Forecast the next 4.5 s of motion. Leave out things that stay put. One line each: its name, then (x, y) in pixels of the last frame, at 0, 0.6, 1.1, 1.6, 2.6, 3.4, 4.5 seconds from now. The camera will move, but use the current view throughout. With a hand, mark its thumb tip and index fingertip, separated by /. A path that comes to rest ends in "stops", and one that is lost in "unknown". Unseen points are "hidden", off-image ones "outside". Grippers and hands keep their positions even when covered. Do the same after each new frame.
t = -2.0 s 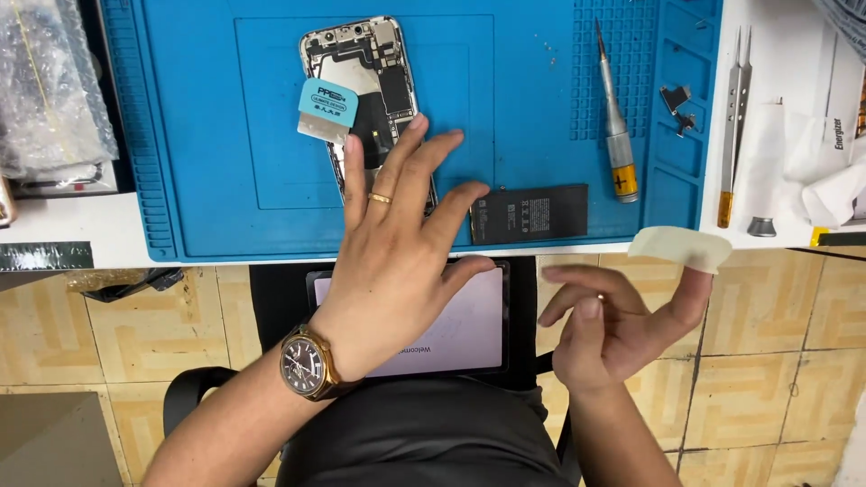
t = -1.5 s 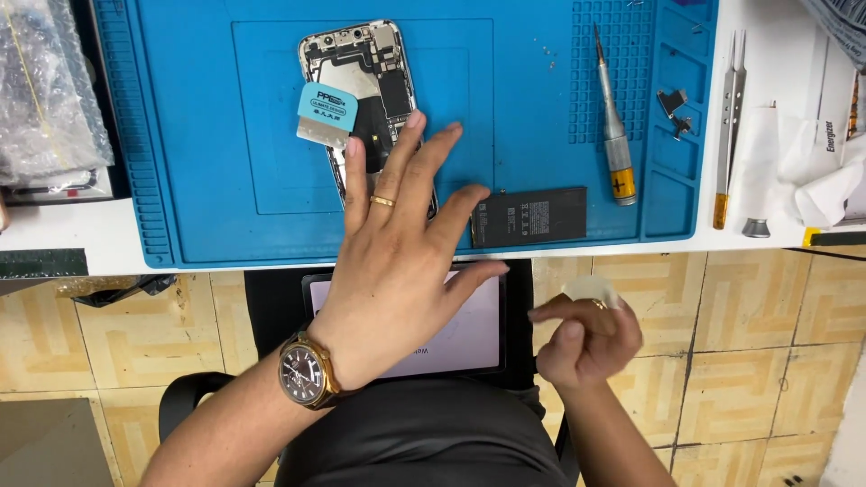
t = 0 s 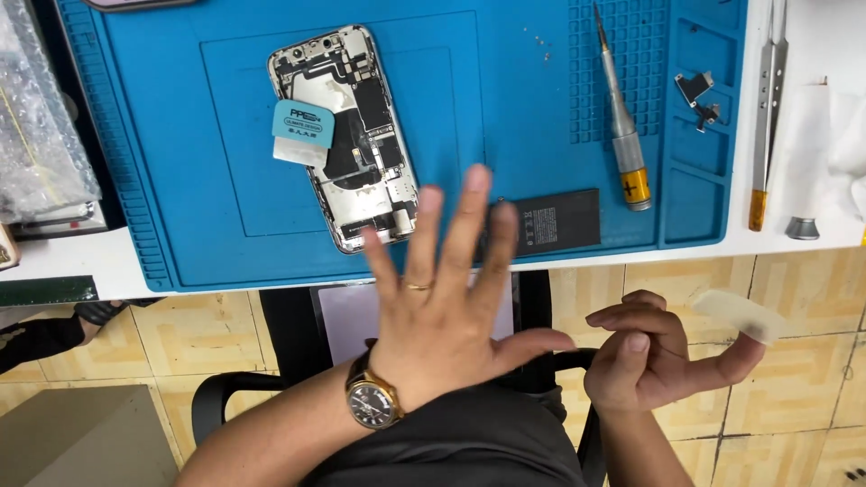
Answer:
black phone battery: (544, 223) (544, 223) hidden hidden (332, 323) (369, 336) (377, 331)
piece of beige masking tape: (740, 314) (762, 317) hidden hidden (422, 333) (319, 373) (329, 355)
left hand: (579, 377)/(530, 221) (562, 359)/(572, 274) (434, 365)/(465, 257) (280, 430)/(206, 265) (262, 385)/(285, 356) (339, 399)/(354, 344) (326, 391)/(363, 311)
right hand: (640, 334)/(752, 346) (631, 322)/(787, 370) (469, 142)/(475, 63) unknown

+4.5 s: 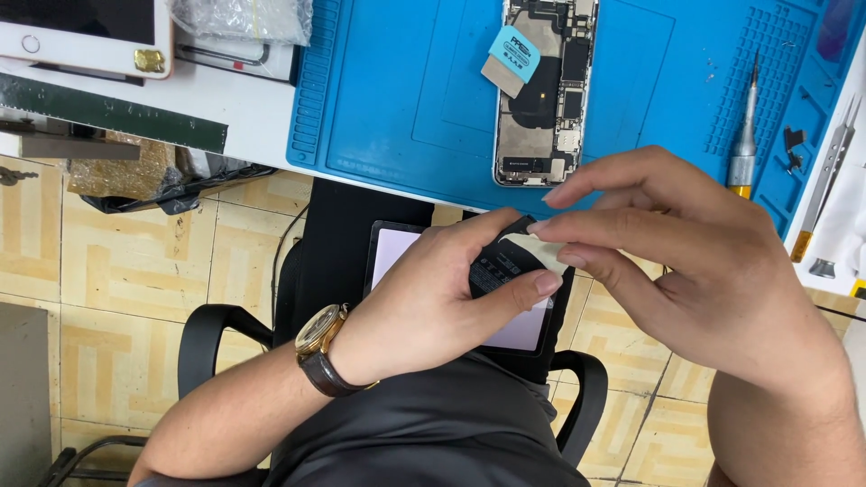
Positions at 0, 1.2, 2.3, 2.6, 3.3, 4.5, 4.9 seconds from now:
black phone battery: (498, 266) (498, 266) (491, 267) (492, 271) (499, 270) (525, 290) (528, 269)
piece of beige masking tape: (541, 250) (542, 254) (536, 254) (535, 254) (539, 247) (556, 262) (562, 256)
left hand: (552, 276)/(556, 227) (524, 287)/(524, 278) (521, 285)/(534, 272) (545, 281)/(547, 238) (551, 278)/(559, 236) (467, 264)/(529, 198) (499, 282)/(526, 166)
right hand: (575, 252)/(542, 232) (588, 263)/(551, 243) (568, 270)/(546, 229) (572, 270)/(548, 227) (591, 242)/(555, 227) (589, 321)/(567, 239) (542, 290)/(565, 250)

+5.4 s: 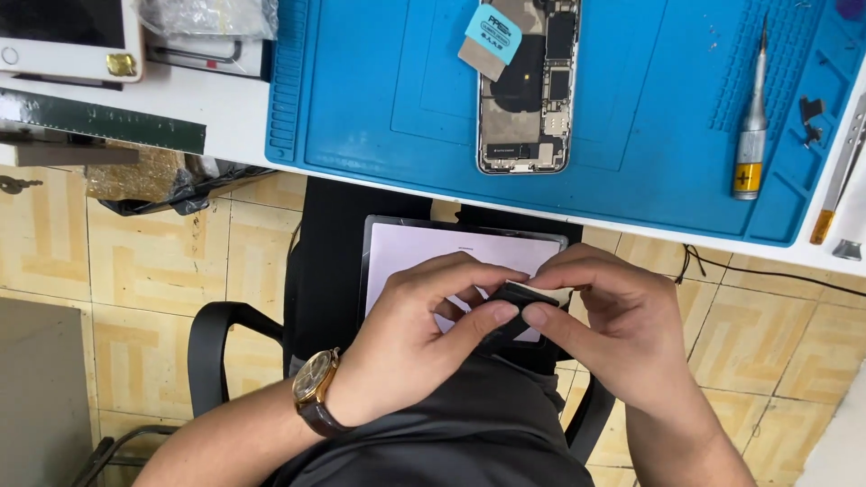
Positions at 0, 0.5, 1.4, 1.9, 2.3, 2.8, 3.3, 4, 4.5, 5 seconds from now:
black phone battery: (511, 314) (509, 332) (503, 341) (501, 334) (497, 332) (495, 330) (494, 330) (498, 329) (490, 324) (485, 324)
piece of beige masking tape: (547, 291) (543, 294) (520, 293) (517, 284) (510, 289) (517, 289) stops
left hand: (510, 307)/(523, 282) (510, 310)/(523, 282) (504, 331)/(504, 260) (498, 325)/(499, 260) (494, 321)/(495, 252) (493, 316)/(498, 265) (495, 315)/(500, 276) (492, 310)/(496, 280) (491, 303)/(490, 284) (487, 297)/(489, 284)
right hand: (530, 307)/(533, 284) (563, 293)/(549, 289) (561, 293)/(553, 284) (554, 281)/(549, 275) (546, 289)/(542, 280) (550, 292)/(545, 282) (549, 292)/(545, 282) (550, 296)/(548, 284) (550, 296)/(547, 285) (544, 300)/(537, 293)

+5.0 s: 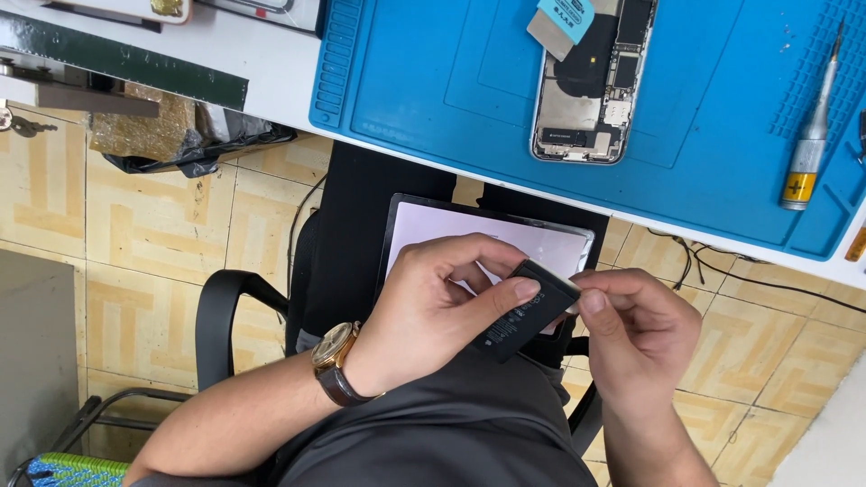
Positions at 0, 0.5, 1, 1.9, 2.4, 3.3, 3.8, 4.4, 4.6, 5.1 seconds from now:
black phone battery: (522, 314) (522, 306) (517, 310) (486, 304) (487, 293) (505, 314) (510, 317) (468, 373) (466, 376) (466, 385)
piece of beige masking tape: (559, 277) (560, 278) (563, 281) (524, 358) (523, 353) (551, 300) (565, 322) (509, 346) (507, 350) (510, 362)
left hand: (533, 287)/(532, 274) (525, 286)/(524, 271) (525, 284)/(533, 264) (499, 357)/(492, 382) (517, 353)/(522, 337) (515, 317)/(525, 286) (519, 320)/(523, 291) (471, 347)/(478, 329) (468, 353)/(476, 330) (475, 360)/(481, 345)
right hand: (584, 294)/(575, 287) (563, 296)/(548, 269) (545, 290)/(548, 274) (529, 350)/(527, 352) (529, 334)/(517, 348) (548, 323)/(545, 287) (540, 347)/(549, 289) (491, 354)/(486, 328) (490, 359)/(488, 330) (489, 370)/(484, 345)

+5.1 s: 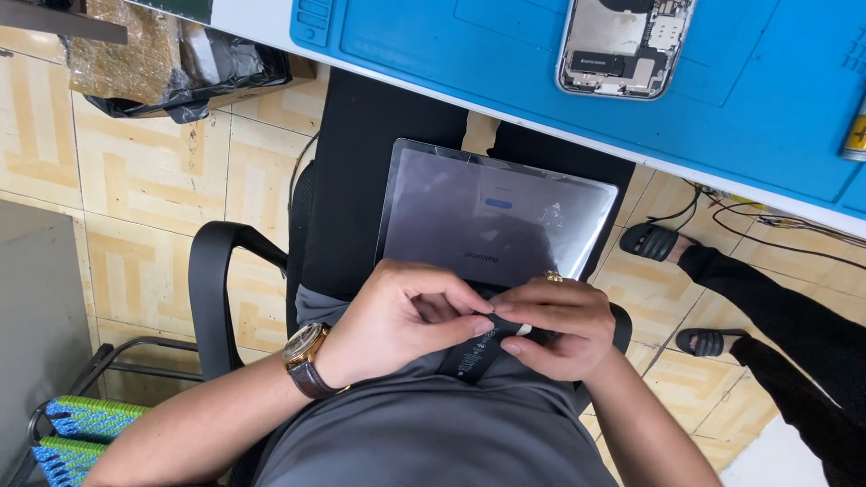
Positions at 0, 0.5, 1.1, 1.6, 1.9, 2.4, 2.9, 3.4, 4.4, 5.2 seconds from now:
black phone battery: (474, 350) (472, 345) (476, 350) (469, 334) (459, 310) (456, 197) (451, 209) (611, 359) (644, 384) (642, 384)
piece of beige masking tape: (522, 329) (516, 318) (502, 310) (492, 305) (494, 268) (491, 104) (511, 101) (737, 305) (724, 302) (709, 313)
gold-handled scissors: hidden hidden hidden hidden hidden hidden hidden outside (722, 438) (694, 433)
left hand: (485, 325)/(492, 310) (479, 310)/(496, 298) (486, 325)/(500, 309) (471, 313)/(483, 300) (460, 272)/(471, 252) (421, 129)/(444, 83) (425, 130)/(459, 79) (650, 299)/(684, 251) (685, 312)/(660, 252) (676, 323)/(659, 276)
right hand: (498, 335)/(494, 310) (534, 314)/(507, 301) (517, 315)/(503, 310) (511, 305)/(504, 318) (673, 210)/(652, 196) unknown

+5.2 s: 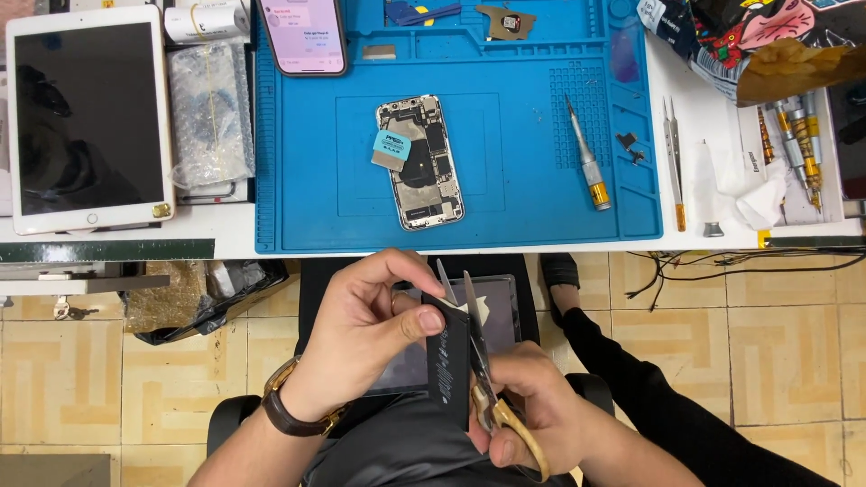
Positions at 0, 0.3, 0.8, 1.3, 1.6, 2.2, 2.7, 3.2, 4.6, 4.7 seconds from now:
black phone battery: (448, 360) (449, 360) (446, 356) (434, 326) (419, 321) (435, 317) (443, 305) (422, 324) (431, 336) (437, 335)
piece of beige masking tape: (465, 307) (464, 306) (448, 300) (419, 301) (462, 383) (461, 383) (437, 371) (449, 391) hidden hidden
gold-handled scissors: (483, 379) (483, 375) (474, 368) (571, 304) (554, 278) (496, 268) (509, 261) (485, 277) (493, 300) (490, 295)
left hand: (440, 315)/(438, 297) (441, 311)/(437, 296) (435, 308)/(435, 293) (429, 310)/(438, 288) (445, 404)/(452, 403) (459, 398)/(467, 389) (467, 376)/(468, 362) (442, 416)/(456, 410) (398, 300)/(428, 275) (399, 289)/(434, 276)
right hand: (499, 451)/(479, 439) (495, 449)/(484, 436) (481, 439)/(475, 424) (503, 346)/(505, 301) (513, 327)/(501, 303) (458, 330)/(467, 326) (468, 320)/(477, 307) (454, 332)/(459, 320) (459, 351)/(472, 354) (460, 348)/(472, 349)

